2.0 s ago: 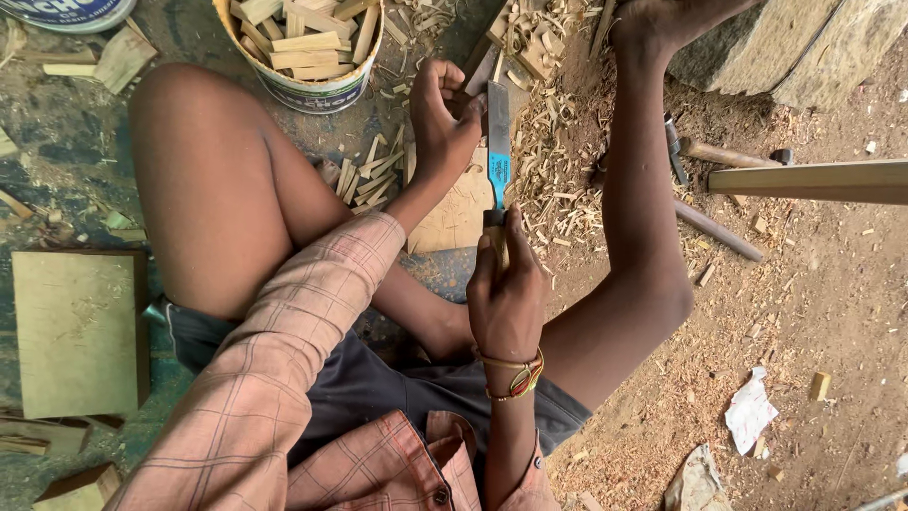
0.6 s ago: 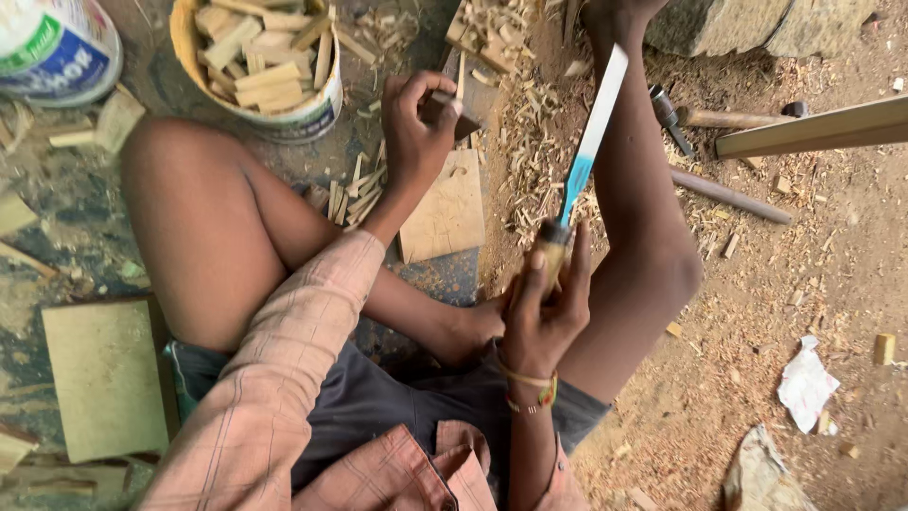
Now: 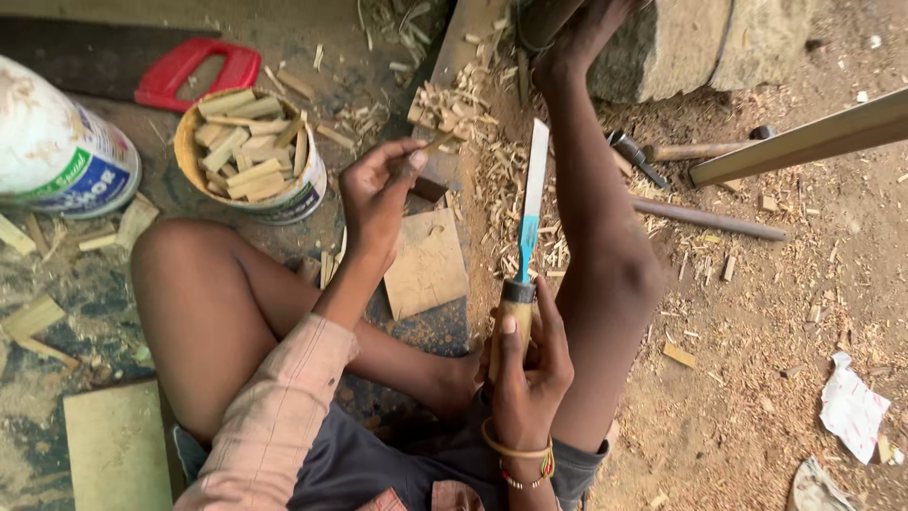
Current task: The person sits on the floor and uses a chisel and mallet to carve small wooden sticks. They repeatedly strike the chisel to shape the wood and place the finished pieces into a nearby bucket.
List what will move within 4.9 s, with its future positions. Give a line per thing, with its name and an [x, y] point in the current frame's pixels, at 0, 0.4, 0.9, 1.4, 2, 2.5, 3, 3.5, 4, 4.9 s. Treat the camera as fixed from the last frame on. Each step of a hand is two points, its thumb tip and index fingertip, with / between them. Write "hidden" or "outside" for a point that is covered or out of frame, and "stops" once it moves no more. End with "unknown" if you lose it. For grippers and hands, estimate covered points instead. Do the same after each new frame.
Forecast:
chisel with blue blade and wooden handle: [526, 248] [567, 278] [484, 300] [481, 333] [498, 383] [506, 413] [460, 433] [489, 411] [484, 476] [378, 328]
small thin wooden stick: [434, 143] [378, 228] hidden hidden hidden hidden hidden hidden hidden hidden
left hand: [423, 157]/[422, 142] [358, 240]/[357, 233] [332, 272]/[331, 270] [344, 276]/[334, 271] outside [212, 445]/[191, 388] [6, 377]/[0, 330] [258, 323]/[248, 315] [200, 386]/[200, 380] [39, 149]/[70, 130]
right hand: [510, 319]/[542, 279] [540, 361]/[577, 308] [478, 391]/[506, 327] [471, 420]/[504, 351] [450, 465]/[516, 385] [461, 478]/[457, 466] [433, 504]/[428, 492] [456, 475]/[452, 463] outside [355, 409]/[358, 403]

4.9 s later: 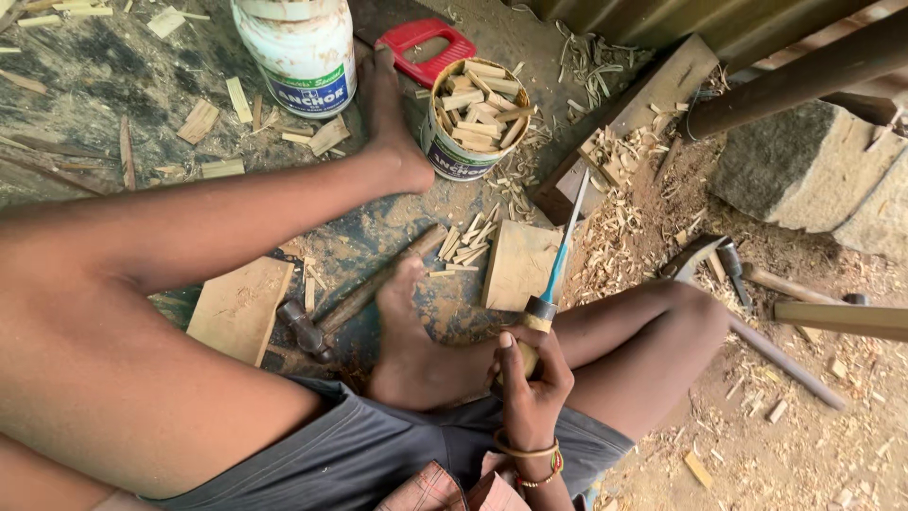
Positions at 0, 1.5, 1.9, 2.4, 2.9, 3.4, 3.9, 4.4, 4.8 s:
chisel with blue blade and wooden handle: [552, 284] [587, 310] [621, 289] [590, 261] [578, 254] [585, 247] [605, 248] stops
small thin wooden stick: hidden hidden [546, 166] [568, 168] [578, 173] [573, 171] [579, 185] [584, 189] [578, 170]
left hand: [382, 61]/[388, 59] [451, 127]/[443, 117] [533, 176]/[530, 167] [560, 186]/[555, 180] [565, 188]/[563, 182] [567, 194]/[566, 171] [561, 178]/[570, 170] [580, 199]/[576, 172] [577, 190]/[577, 175]
right hand: [505, 338]/[505, 336] [537, 348]/[533, 344] [563, 330]/[559, 322] [560, 306]/[584, 280] [557, 300]/[585, 273] [568, 294]/[600, 268] [578, 294]/[611, 275] stops

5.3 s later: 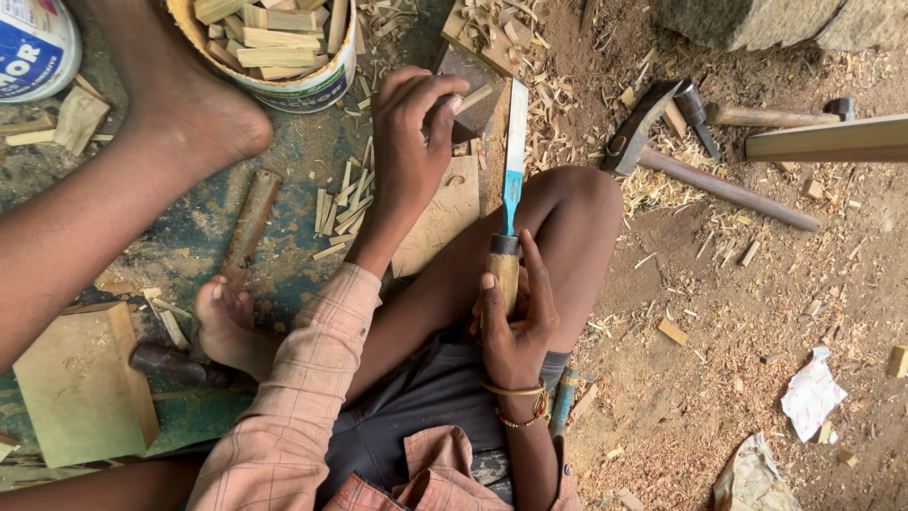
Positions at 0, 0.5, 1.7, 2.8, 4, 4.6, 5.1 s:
chisel with blue blade and wooden handle: [511, 202] [513, 201] [497, 214] [487, 197] [501, 217] [496, 211] [486, 175]
small thin wooden stick: [472, 99] [478, 116] [489, 85] [487, 72] [487, 86] [490, 78] [487, 85]
left hand: [449, 108]/[458, 87] [457, 134]/[470, 106] [471, 124]/[463, 114] [470, 117]/[448, 117] [473, 123]/[478, 102] [469, 114]/[436, 127] [463, 116]/[443, 124]
right hand: [489, 276]/[526, 231] [487, 273]/[526, 231] [487, 285]/[516, 240] [473, 268]/[500, 224] [489, 286]/[520, 245] [491, 280]/[517, 235] [470, 238]/[499, 200]

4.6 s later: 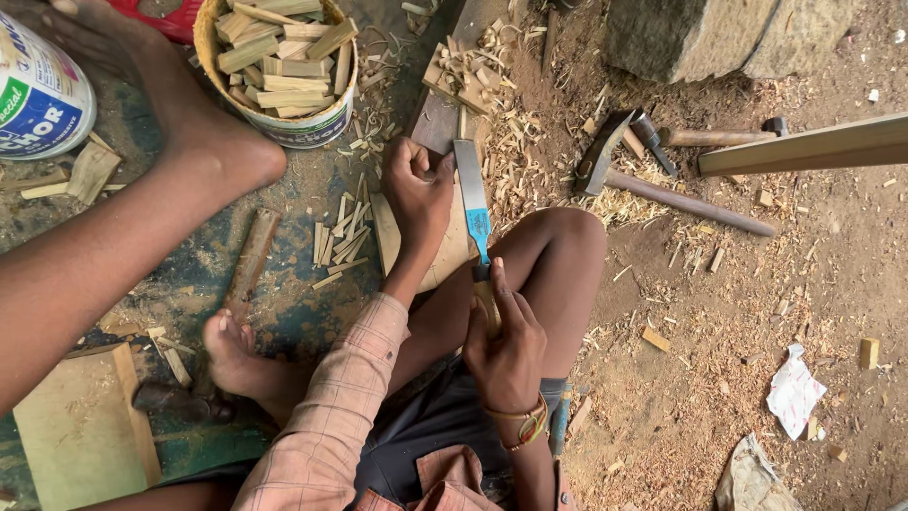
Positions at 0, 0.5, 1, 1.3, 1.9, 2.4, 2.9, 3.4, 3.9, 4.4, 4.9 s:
chisel with blue blade and wooden handle: [480, 237] [467, 207] [494, 254] [478, 246] [468, 231] [462, 206] [465, 242] [482, 235] [484, 235] [480, 233] [471, 210]
small thin wooden stick: [463, 125] [460, 131] [458, 137] [456, 131] [447, 120] [448, 123] [449, 125] [440, 124] [456, 129] [455, 122] hidden
left hand: [447, 157]/[419, 170] [442, 159]/[424, 167] [450, 164]/[451, 152] [448, 159]/[446, 150] [436, 157]/[430, 141] [434, 157]/[426, 145] [440, 160]/[429, 150] [438, 153]/[438, 141] [449, 158]/[447, 150] [443, 153]/[441, 148] [441, 141]/[437, 145]
right hand: [481, 300]/[500, 256] [458, 264]/[481, 227] [487, 311]/[508, 274] [479, 303]/[501, 265] [467, 297]/[484, 254] [447, 272]/[473, 230] [462, 311]/[482, 263] [480, 301]/[508, 272] [480, 298]/[505, 268] [482, 294]/[506, 265] [469, 270]/[493, 240]

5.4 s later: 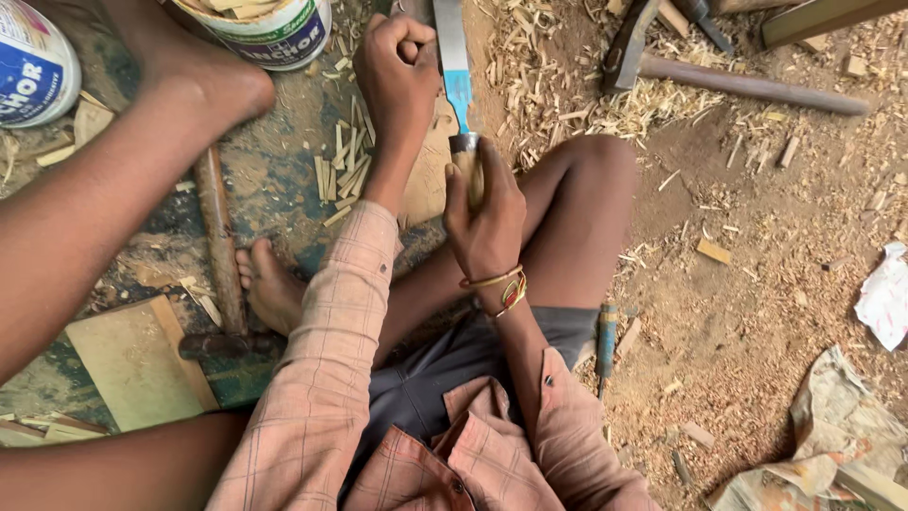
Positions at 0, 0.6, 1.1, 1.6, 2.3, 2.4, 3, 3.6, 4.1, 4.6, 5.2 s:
chisel with blue blade and wooden handle: [458, 99] [468, 134] [466, 138] [458, 135] [468, 115] [478, 139] [466, 141] [465, 138] [459, 131] [457, 112] [474, 134]
small thin wooden stick: hidden [431, 32] [427, 40] [431, 36] [436, 30] [435, 25] [425, 26] [426, 17] [421, 16] [422, 0] [422, 18]
left hand: [428, 46]/[425, 45] [422, 55]/[421, 45] [420, 48]/[420, 48] [418, 52]/[419, 48] [427, 66]/[426, 41] [427, 58]/[431, 33] [425, 66]/[422, 51] [424, 64]/[419, 51] [421, 66]/[417, 57] [430, 61]/[399, 77] [437, 72]/[411, 49]
right hand: [454, 164]/[481, 134] [473, 201]/[498, 166] [468, 202]/[492, 167] [461, 197]/[485, 161] [470, 182]/[495, 148] [478, 201]/[502, 170] [473, 205]/[497, 167] [474, 203]/[497, 166] [471, 200]/[494, 156] [460, 177]/[484, 138] [480, 201]/[503, 164]

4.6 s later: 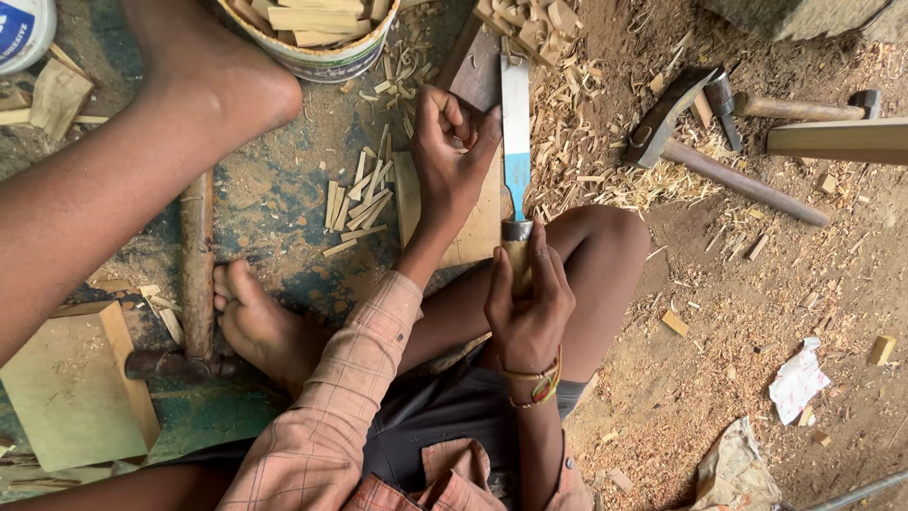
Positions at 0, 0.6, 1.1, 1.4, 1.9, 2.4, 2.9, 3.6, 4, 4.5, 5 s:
chisel with blue blade and wooden handle: [516, 179] [528, 204] [536, 229] [536, 232] [508, 232] [584, 224] [543, 218] [517, 230] [484, 241] [572, 203] [562, 202]
small thin wooden stick: [506, 50] [503, 70] [506, 79] [525, 130] [489, 134] [493, 173] [499, 172] [459, 133] [447, 141] [517, 179] [550, 220]
left hand: [497, 113]/[459, 121] [501, 126]/[483, 100] [506, 119]/[511, 88] [526, 137]/[525, 126] [484, 145]/[480, 142] [475, 203]/[474, 191] [483, 208]/[472, 192] [447, 160]/[451, 138] [447, 152]/[447, 142] [493, 199]/[500, 193] [522, 237]/[536, 218]
right hand: [504, 247]/[538, 213] [521, 277]/[548, 239] [532, 298]/[542, 257] [536, 304]/[532, 263] [510, 306]/[522, 262] [581, 277]/[556, 254] [546, 269]/[532, 235] [508, 305]/[535, 258] [488, 307]/[514, 270] [552, 268]/[574, 231] [547, 265]/[559, 229]

